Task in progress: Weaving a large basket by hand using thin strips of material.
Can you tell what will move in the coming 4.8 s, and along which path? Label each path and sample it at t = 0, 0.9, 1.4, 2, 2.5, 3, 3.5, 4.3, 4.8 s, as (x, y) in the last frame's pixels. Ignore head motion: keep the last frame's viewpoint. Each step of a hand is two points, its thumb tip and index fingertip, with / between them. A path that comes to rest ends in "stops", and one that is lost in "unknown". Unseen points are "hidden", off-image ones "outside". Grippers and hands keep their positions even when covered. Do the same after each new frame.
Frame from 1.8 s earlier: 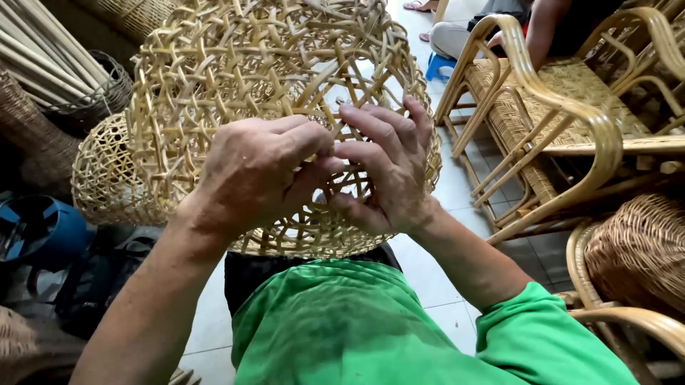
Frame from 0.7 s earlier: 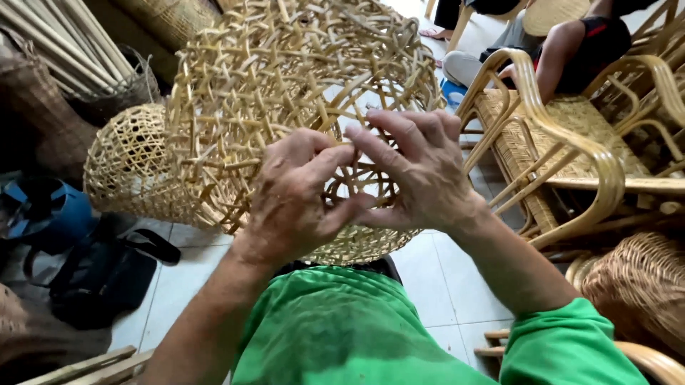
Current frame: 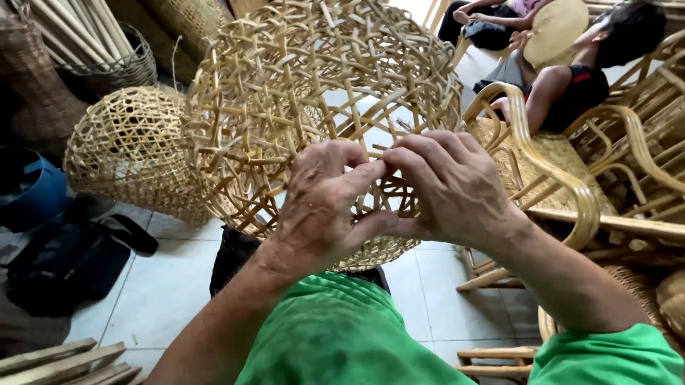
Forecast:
large open-weave rattan basket: (323, 123) (306, 118) (301, 124) (296, 134) (303, 120) (298, 127) stops
left hand: (398, 217)/(385, 162) (387, 239)/(385, 177) (388, 236)/(388, 176) (388, 235)/(386, 168) (390, 243)/(377, 176) (392, 237)/(370, 182) (391, 237)/(369, 181) (392, 241)/(371, 184) (391, 245)/(370, 189)
right hand: (369, 231)/(389, 155) (399, 241)/(398, 171) (382, 184)/(368, 135) (374, 173)/(367, 132) (403, 190)/(396, 165) (385, 184)/(376, 167) (388, 159)/(365, 159) (397, 178)/(418, 169) (391, 199)/(375, 169)

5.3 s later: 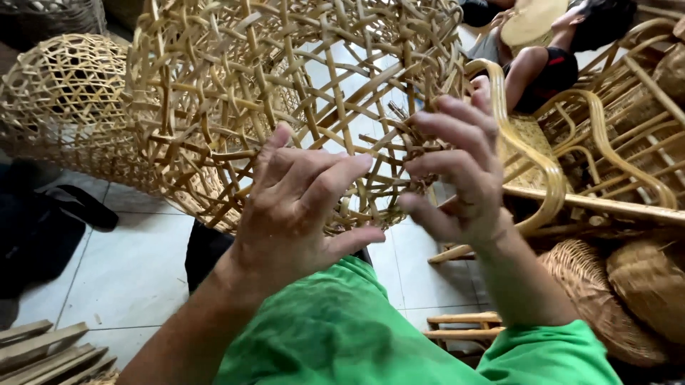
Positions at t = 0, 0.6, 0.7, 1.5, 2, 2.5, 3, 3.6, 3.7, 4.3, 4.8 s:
large open-weave rattan basket: (294, 96) (335, 104) (343, 101) (363, 95) (352, 101) (352, 103) (351, 105) (355, 100) (353, 98) (355, 102) (357, 105)
left hand: (387, 239)/(362, 162) (381, 164)/(371, 162) (390, 173)/(378, 174) (369, 200)/(381, 181) (359, 206)/(360, 196) (366, 189)/(372, 174) (367, 211)/(349, 208) (355, 226)/(353, 217) (356, 230)/(352, 224) (340, 232)/(343, 223) (360, 239)/(356, 184)
right hand: (402, 205)/(407, 169) (362, 223)/(363, 155) (357, 221)/(364, 160) (352, 217)/(396, 182) (384, 305)/(384, 257) (404, 311)/(386, 271) (385, 270)/(386, 243) (376, 214)/(379, 175) (378, 215)/(379, 180) (388, 218)/(381, 176) (388, 210)/(384, 174)

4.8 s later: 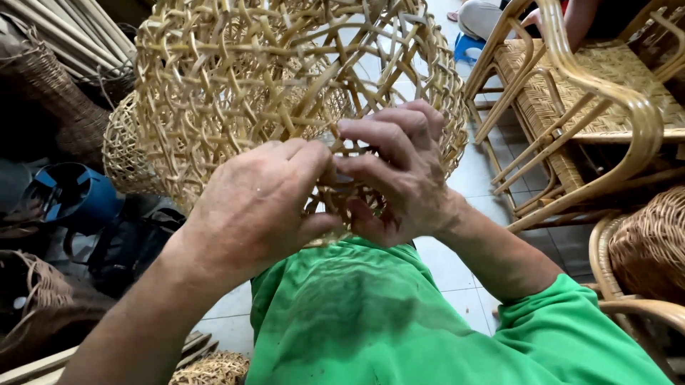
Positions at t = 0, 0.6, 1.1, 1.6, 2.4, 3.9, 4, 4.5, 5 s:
large open-weave rattan basket: (300, 105) (301, 104) (296, 109) (303, 106) (315, 106) (318, 112) (321, 111) (316, 114) (297, 118)
left hand: (340, 230)/(321, 178) (348, 223)/(319, 169) (354, 207)/(322, 171) (340, 174)/(325, 169) (325, 194)/(320, 193) (335, 185)/(321, 162) (335, 182)/(319, 154) (331, 185)/(336, 150) (324, 194)/(310, 160)
right hand: (345, 201)/(338, 166) (355, 200)/(339, 178) (369, 178)/(346, 173) (361, 191)/(347, 183) (350, 182)/(329, 166) (346, 195)/(338, 173) (353, 192)/(338, 172) (358, 189)/(343, 168) (372, 163)/(352, 160)

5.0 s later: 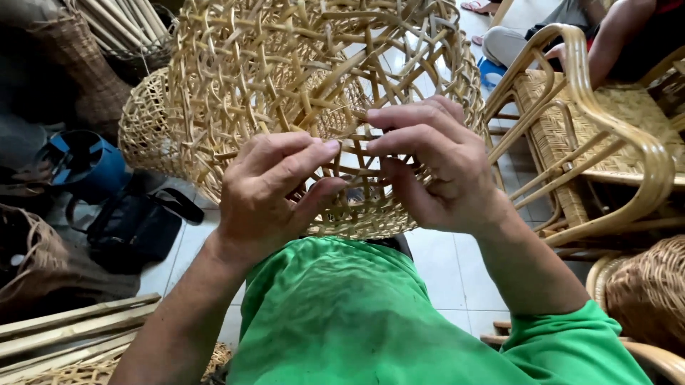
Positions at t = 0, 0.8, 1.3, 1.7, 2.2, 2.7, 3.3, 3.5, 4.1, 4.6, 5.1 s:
large open-weave rattan basket: (325, 102) (302, 101) (293, 105) (291, 106) (291, 105) (285, 110) (300, 107) (307, 102) (318, 102) (313, 103) (313, 107)
left hand: (341, 181)/(332, 145) (342, 185)/(336, 145) (346, 183)/(341, 148) (358, 187)/(344, 147) (368, 188)/(355, 155) (308, 195)/(327, 209) (355, 226)/(332, 179) (364, 224)/(326, 182) (361, 213)/(341, 180) (364, 221)/(323, 186) (362, 215)/(331, 196)
right hand: (392, 157)/(373, 150) (378, 117)/(363, 94) (365, 149)/(338, 132) (361, 155)/(358, 142) (351, 173)/(364, 155) (336, 166)/(337, 157) (364, 151)/(338, 159) (353, 155)/(340, 157) (351, 157)/(340, 159) (355, 153)/(342, 157) (355, 145)/(340, 152)

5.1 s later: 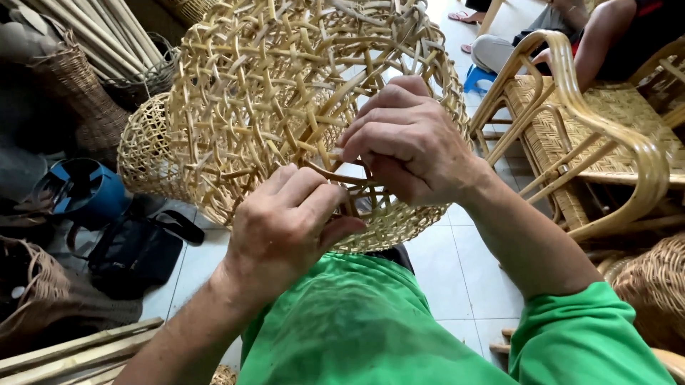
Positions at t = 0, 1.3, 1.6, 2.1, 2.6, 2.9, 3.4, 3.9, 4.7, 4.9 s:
large open-weave rattan basket: (319, 120) (305, 117) (310, 123) (305, 117) (313, 116) (318, 118) (324, 122) (318, 135) (302, 127) (304, 128)
left hand: (371, 222)/(339, 205) (325, 258)/(305, 249) (156, 224)/(158, 214) (292, 247)/(280, 204) (355, 209)/(347, 183) (359, 204)/(349, 183) (345, 207)/(345, 178) (349, 208)/(347, 185) (350, 209)/(357, 191) (368, 218)/(353, 193)
right hand: (361, 154)/(347, 161) (375, 148)/(350, 153) (374, 145)/(354, 146) (371, 154)/(347, 154) (368, 148)/(349, 156) (374, 149)/(350, 153) (375, 144)/(351, 149) (377, 147)/(353, 155) (382, 135)/(358, 145) (377, 140)/(354, 147)

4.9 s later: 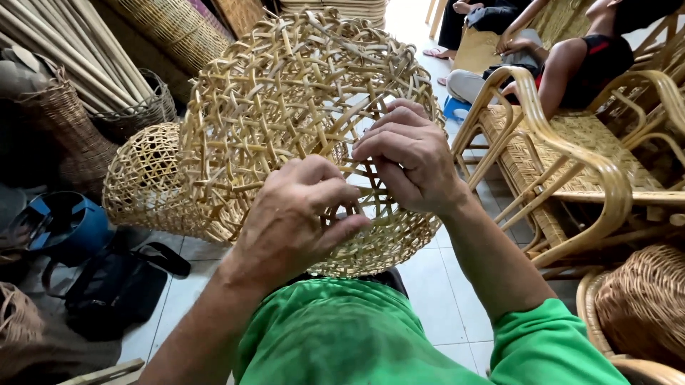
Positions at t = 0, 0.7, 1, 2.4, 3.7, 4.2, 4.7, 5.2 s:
large open-weave rattan basket: (312, 145) (325, 146) (324, 143) (324, 139) (328, 129) (330, 131) stops
left hand: (373, 225)/(356, 203) (386, 217)/(353, 192) (366, 206)/(351, 195) (356, 191)/(351, 179) (353, 195)/(349, 179) (356, 195)/(343, 187) (370, 240)/(350, 223) (352, 218)/(338, 219)
right hand: (378, 155)/(357, 161) (380, 156)/(358, 160) (376, 163)/(357, 166) (380, 163)/(355, 171) (351, 198)/(344, 185) (348, 207)/(346, 190) (354, 242)/(348, 218) (341, 236)/(357, 195)

